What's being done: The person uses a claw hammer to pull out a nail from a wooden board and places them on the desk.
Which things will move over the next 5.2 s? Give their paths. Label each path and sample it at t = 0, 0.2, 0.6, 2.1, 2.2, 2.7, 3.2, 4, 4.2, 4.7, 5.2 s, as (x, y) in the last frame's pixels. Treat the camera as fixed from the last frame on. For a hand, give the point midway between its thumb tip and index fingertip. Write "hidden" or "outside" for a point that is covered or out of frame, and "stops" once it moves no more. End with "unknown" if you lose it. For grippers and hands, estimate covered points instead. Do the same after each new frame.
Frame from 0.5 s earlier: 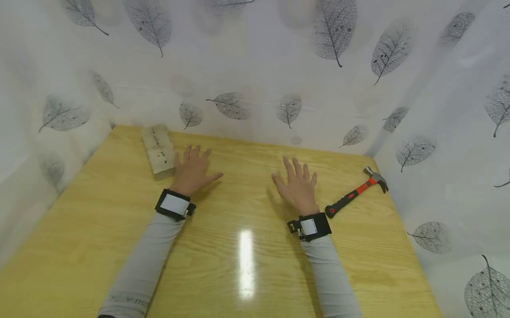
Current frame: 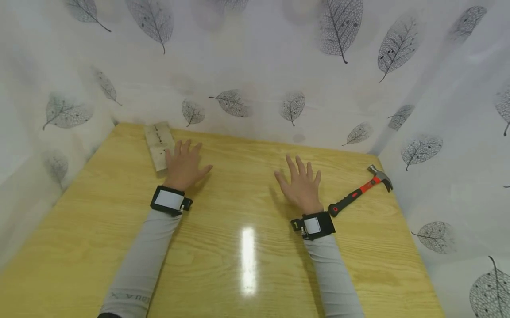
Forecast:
wooden board: (160, 146) (160, 146) (162, 146) (198, 159) (201, 159) (225, 167) (245, 172) (256, 178) stops
left hand: (204, 154) (187, 147) (165, 146) (205, 169) (208, 170) (232, 178) (248, 187) (258, 200) (260, 201) (256, 199) (241, 180)

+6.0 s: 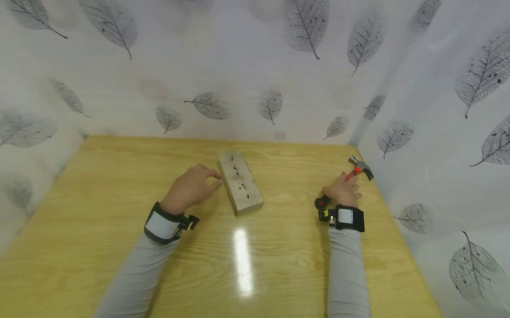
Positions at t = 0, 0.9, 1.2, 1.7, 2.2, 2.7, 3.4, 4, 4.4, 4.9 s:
red and black claw hammer: (345, 180) (332, 177) (323, 173) (325, 171) (322, 168) (305, 160) (244, 173) (234, 186) (227, 187) (225, 173)
left hand: (221, 182) (224, 185) (223, 184) (221, 182) (220, 179) (226, 171) (243, 176) (239, 193) (234, 193) (223, 179)
right hand: (335, 182) (326, 181) (327, 182) (328, 182) (328, 183) (313, 173) (264, 184) (254, 194) (247, 195) (267, 157)

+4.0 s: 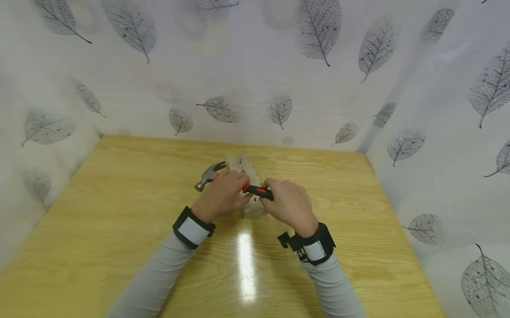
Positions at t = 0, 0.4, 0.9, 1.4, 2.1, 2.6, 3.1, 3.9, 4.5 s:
wooden board: (249, 181) (249, 181) (249, 181) (249, 181) (249, 181) (249, 181) (249, 181) (239, 186) (238, 186)
red and black claw hammer: (243, 187) (237, 188) (235, 175) (241, 164) (254, 169) (271, 171) (267, 170) (245, 146) (246, 145)
left hand: (247, 195) (242, 195) (232, 181) (240, 176) (257, 181) (248, 171) (238, 188) (233, 182) (233, 190)
right hand: (262, 197) (255, 197) (276, 160) (277, 145) (263, 136) (277, 127) (274, 125) (235, 102) (235, 101)

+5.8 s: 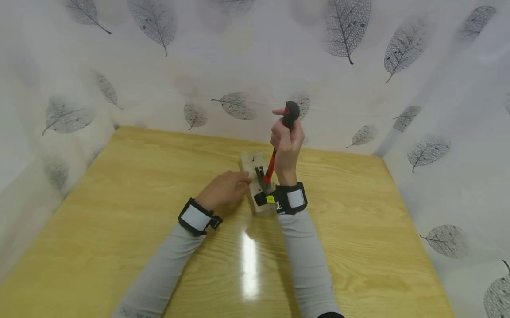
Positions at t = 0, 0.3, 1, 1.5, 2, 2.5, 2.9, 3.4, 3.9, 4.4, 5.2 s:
red and black claw hammer: (275, 155) (276, 160) (291, 170) (304, 170) (315, 175) (325, 180) (321, 180) (320, 180) (316, 181) (316, 181) (312, 181)
small dark nail: hidden hidden hidden (269, 168) (275, 173) (281, 174) (271, 175) (271, 177) (266, 176) (214, 152) (169, 168)
left hand: (249, 183) (250, 183) (250, 183) (248, 183) (253, 178) (271, 178) (272, 182) (270, 184) (264, 176) (210, 156) (165, 172)
right hand: (275, 116) (275, 128) (303, 146) (322, 148) (343, 153) (356, 158) (355, 158) (352, 158) (346, 157) (341, 155) (335, 154)

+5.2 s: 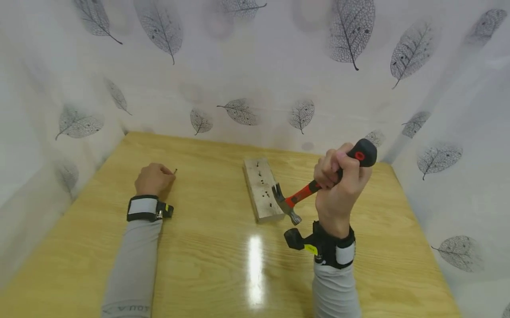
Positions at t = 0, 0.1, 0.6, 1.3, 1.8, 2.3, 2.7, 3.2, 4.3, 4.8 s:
red and black claw hammer: (312, 187) (312, 187) (314, 186) (296, 180) (287, 172) (273, 157) (267, 144) (260, 139) (261, 140) (273, 151)
left hand: (171, 176) (173, 176) (173, 169) (249, 182) stops
right hand: (336, 160) (337, 159) (338, 160) (314, 156) (297, 149) (269, 124) (257, 110) (247, 107) (253, 104) (277, 120)

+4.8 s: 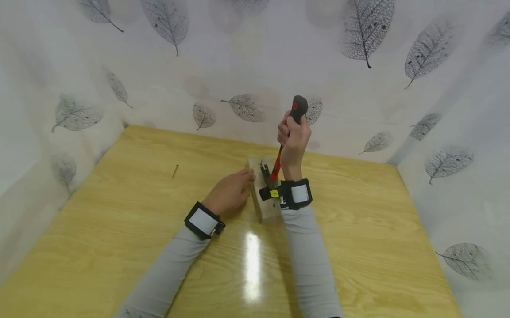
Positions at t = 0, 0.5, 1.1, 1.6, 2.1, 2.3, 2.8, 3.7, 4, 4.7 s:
red and black claw hammer: (281, 151) (280, 162) (299, 174) (312, 179) (312, 178) (311, 178) (309, 178) (316, 187) (316, 191) (312, 190)
small dark nail: hidden hidden hidden (274, 165) (277, 165) (277, 166) (277, 165) (276, 176) (271, 181) hidden
left hand: (252, 184) (251, 184) (251, 182) (251, 179) (251, 181) (251, 181) (250, 180) (271, 182) (270, 188) (224, 166)
right hand: (287, 118) (284, 128) (319, 153) (336, 164) (336, 160) (335, 159) (331, 157) (342, 165) (344, 168) (336, 164)

